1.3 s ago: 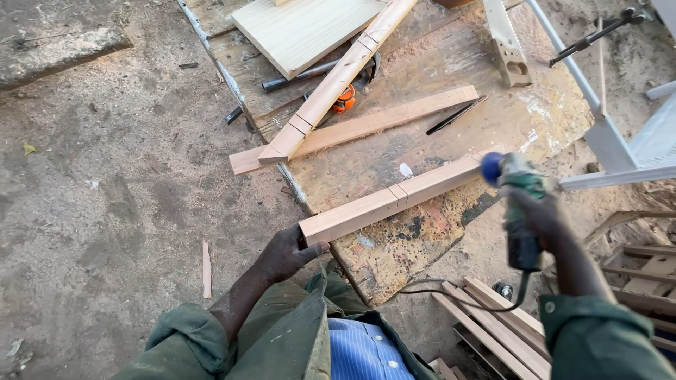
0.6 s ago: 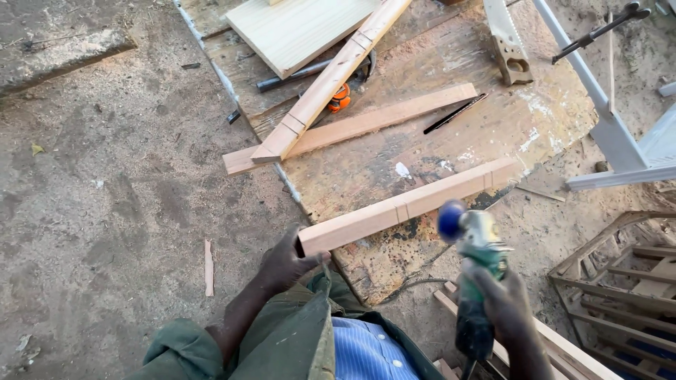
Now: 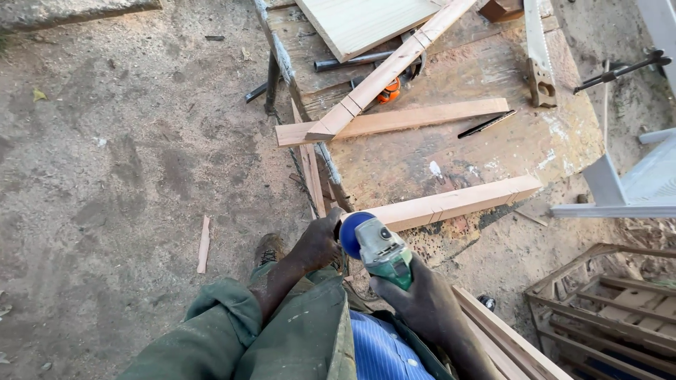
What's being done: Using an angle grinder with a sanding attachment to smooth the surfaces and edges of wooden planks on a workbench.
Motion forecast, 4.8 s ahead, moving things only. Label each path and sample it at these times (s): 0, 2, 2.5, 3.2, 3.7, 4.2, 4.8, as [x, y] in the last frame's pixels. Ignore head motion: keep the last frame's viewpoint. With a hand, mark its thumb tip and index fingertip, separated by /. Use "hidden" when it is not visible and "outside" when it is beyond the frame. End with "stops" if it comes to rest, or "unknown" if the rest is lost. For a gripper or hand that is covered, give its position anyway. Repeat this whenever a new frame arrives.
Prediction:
green angle grinder with blue sanding disc: [387, 262] hidden hidden [556, 279] [544, 257] [500, 238] [458, 237]
square-ended wooden plank with grooves: [441, 206] [452, 129] [460, 64] stops
grooved wooden plank with angled end: [393, 65] [393, 65] [427, 38] [416, 219] [406, 211] [416, 207] [408, 208]
left hand: [355, 240]/[347, 227] [479, 152]/[454, 150] [413, 88]/[393, 64] [392, 231]/[370, 227] [352, 204]/[324, 220] [340, 211]/[341, 226] [337, 214]/[344, 231]

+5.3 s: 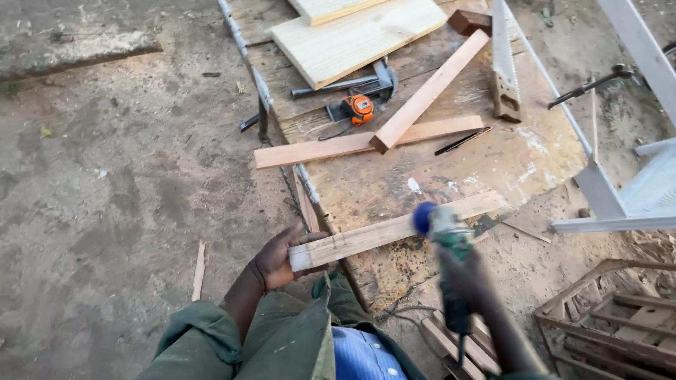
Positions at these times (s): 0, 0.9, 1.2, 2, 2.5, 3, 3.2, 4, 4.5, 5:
green angle grinder with blue sanding disc: [453, 250] [349, 280] [346, 277] [470, 256] [384, 273] [427, 259] [359, 271] [483, 251] [494, 253] [427, 248]
left hand: [305, 226]/[326, 238] [299, 229]/[320, 240] [300, 230]/[320, 244] [307, 239]/[323, 240] [306, 237]/[324, 238] [302, 232]/[323, 235] [298, 228]/[322, 235] [299, 234]/[310, 244] [309, 235]/[318, 253] [306, 232]/[314, 240]
right hand: [433, 248]/[441, 255] [338, 297]/[353, 285] [334, 292]/[346, 280] [449, 256]/[454, 263] [366, 290]/[386, 284] [404, 260]/[414, 259] [352, 287]/[367, 273] [471, 248]/[471, 253] [476, 254]/[476, 262] [412, 254]/[430, 255]

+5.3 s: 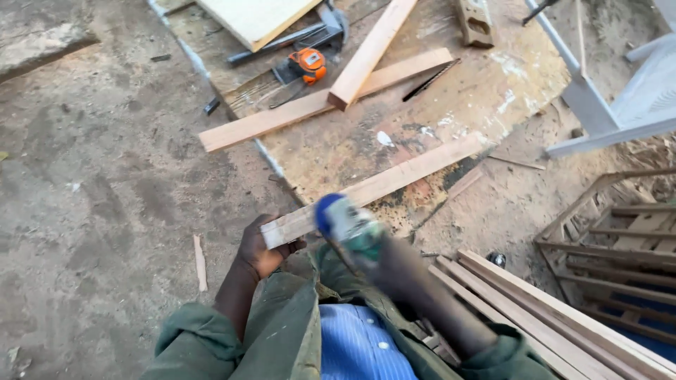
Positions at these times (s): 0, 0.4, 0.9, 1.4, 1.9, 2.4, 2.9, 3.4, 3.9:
green angle grinder with blue sanding disc: [357, 237] [434, 212] [340, 253] [355, 251] [463, 199] [365, 244] [508, 187] [321, 262] [418, 224]
left hand: [277, 213]/[292, 216] [268, 217]/[276, 225] [262, 229]/[270, 233] [261, 228]/[271, 233] [262, 228]/[278, 233] [261, 232]/[270, 239] [262, 231]/[271, 235] [257, 231]/[263, 241] [257, 233]/[265, 236]
right hand: [345, 262]/[366, 249] [406, 218]/[420, 218] [327, 277]/[338, 258] [341, 274]/[353, 261] [430, 196]/[444, 204] [354, 264]/[364, 257] [486, 186]/[493, 193] [308, 287]/[327, 270] [397, 224]/[402, 230]

